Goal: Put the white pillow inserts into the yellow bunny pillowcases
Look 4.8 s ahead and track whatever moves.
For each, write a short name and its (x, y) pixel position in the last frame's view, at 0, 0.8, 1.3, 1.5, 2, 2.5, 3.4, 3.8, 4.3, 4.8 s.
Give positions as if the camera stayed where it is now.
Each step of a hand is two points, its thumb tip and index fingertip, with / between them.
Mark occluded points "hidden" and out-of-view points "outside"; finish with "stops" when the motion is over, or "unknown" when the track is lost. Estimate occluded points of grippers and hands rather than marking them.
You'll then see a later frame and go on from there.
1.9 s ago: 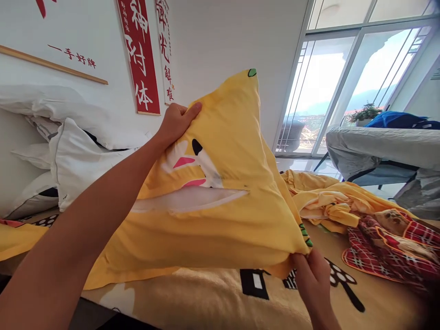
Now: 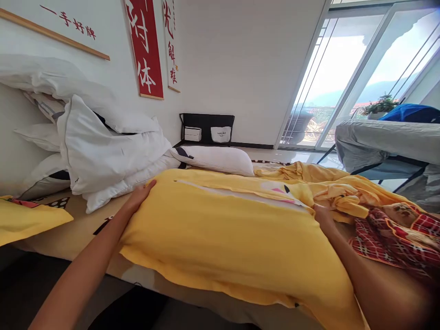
pillow in yellow bunny pillowcase: (230, 234) (226, 245) (223, 248) (220, 247) (219, 243) (222, 249) (226, 254) (224, 250) (221, 249) (227, 248)
left hand: (157, 184)/(154, 196) (185, 201)/(189, 196) (197, 203)/(194, 204) (198, 198)/(195, 199) (197, 200)/(196, 198) (192, 205)/(193, 200) (196, 203)/(196, 200) (190, 201)/(194, 200) (185, 200)/(191, 197) (187, 200)/(192, 197)

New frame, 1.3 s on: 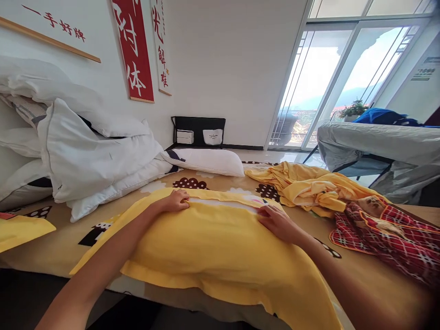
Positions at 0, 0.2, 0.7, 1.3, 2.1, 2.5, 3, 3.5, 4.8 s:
left hand: (189, 205)/(185, 205) (189, 199)/(187, 201) (188, 202)/(187, 200) (183, 207)/(185, 202) (187, 205)/(188, 202) (181, 203)/(185, 202) stops

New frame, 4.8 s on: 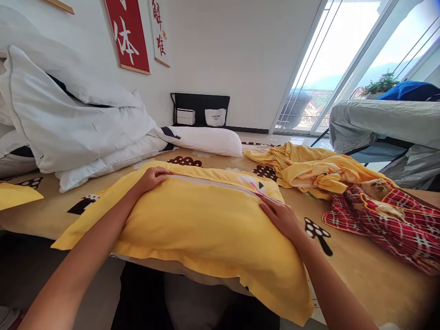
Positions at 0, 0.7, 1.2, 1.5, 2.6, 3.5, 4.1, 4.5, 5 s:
pillow in yellow bunny pillowcase: (203, 225) (200, 219) (201, 224) (201, 225) (195, 220) (189, 202) (191, 210) (192, 209) (194, 190)
left hand: (166, 177)/(172, 175) (158, 177)/(165, 175) (160, 176)/(166, 176) (161, 176)/(166, 176) (160, 176)/(158, 179) (141, 138)/(143, 145) (155, 154)/(156, 158) (164, 164)/(166, 164) (147, 135)/(144, 141)
right hand: (261, 203)/(255, 194) (256, 197)/(251, 187) (256, 198)/(252, 189) (256, 198)/(252, 189) (255, 199)/(255, 198) (274, 178)/(280, 187) (259, 186)/(267, 194) (253, 182)/(248, 182) (280, 156)/(277, 155)

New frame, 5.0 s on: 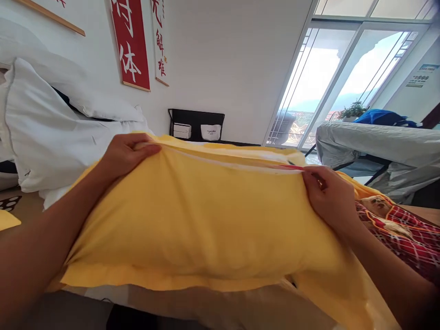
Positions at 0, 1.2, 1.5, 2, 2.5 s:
pillow in yellow bunny pillowcase: (213, 215) (203, 220) (209, 218) (204, 223) (210, 224)
left hand: (163, 154)/(157, 159) (164, 163)/(154, 168) (168, 167)/(158, 172) (164, 164)/(152, 169) (168, 173)/(155, 177)
right hand: (300, 178)/(295, 176) (263, 173)/(282, 186) (262, 179)/(282, 191) (260, 177)/(279, 188) unknown

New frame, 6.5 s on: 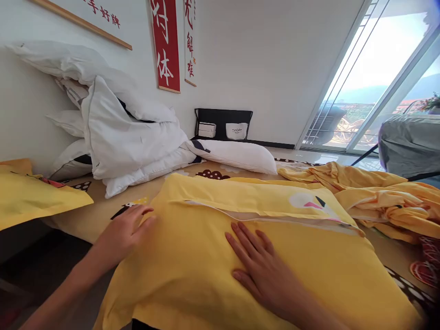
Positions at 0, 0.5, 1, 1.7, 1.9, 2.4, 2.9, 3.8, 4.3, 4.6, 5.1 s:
pillow in yellow bunny pillowcase: (244, 252) (241, 250) (245, 248) (254, 247) (254, 247) (250, 245) (253, 244) (252, 244) (244, 250) (244, 253) (244, 254)
left hand: (155, 223)/(155, 215) (186, 233)/(193, 217) (191, 208)/(189, 205) (189, 198)/(188, 202) (189, 197)/(188, 202) (186, 198)/(186, 203) (186, 197)/(186, 202) (181, 199)/(184, 202) (205, 197)/(202, 200) (202, 199)/(200, 202) (244, 195)/(239, 199)
right hand: (236, 274)/(227, 239) (200, 233)/(193, 220) (193, 243)/(189, 219) (199, 214)/(197, 217) (200, 207)/(195, 210) (195, 201)/(192, 206) (192, 199)/(192, 206) (206, 197)/(205, 202) (221, 194)/(221, 200) (251, 200)/(252, 205) (260, 202)/(263, 209)

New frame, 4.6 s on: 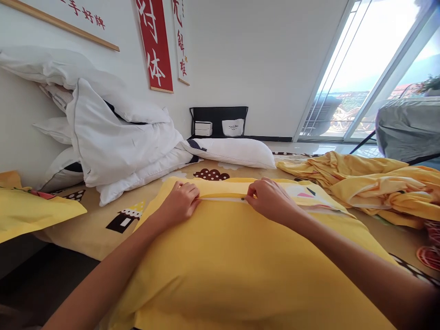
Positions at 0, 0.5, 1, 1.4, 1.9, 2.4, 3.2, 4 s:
pillow in yellow bunny pillowcase: (244, 252) (244, 253) (241, 251) (239, 254) (237, 253) (234, 252) (231, 252) (234, 244)
left hand: (198, 199)/(196, 202) (241, 191)/(236, 196) (258, 203)/(252, 201) (252, 201)/(250, 202) (287, 207)/(284, 198) (290, 206)/(284, 202) (317, 212)/(319, 211) (310, 209)/(321, 207)
right hand: (249, 196)/(250, 201) (258, 198)/(261, 205) (270, 200)/(274, 207) (284, 202)/(286, 209) (297, 201)/(303, 209) (298, 204)/(303, 211) (337, 226)/(332, 232) (385, 238)/(383, 248)

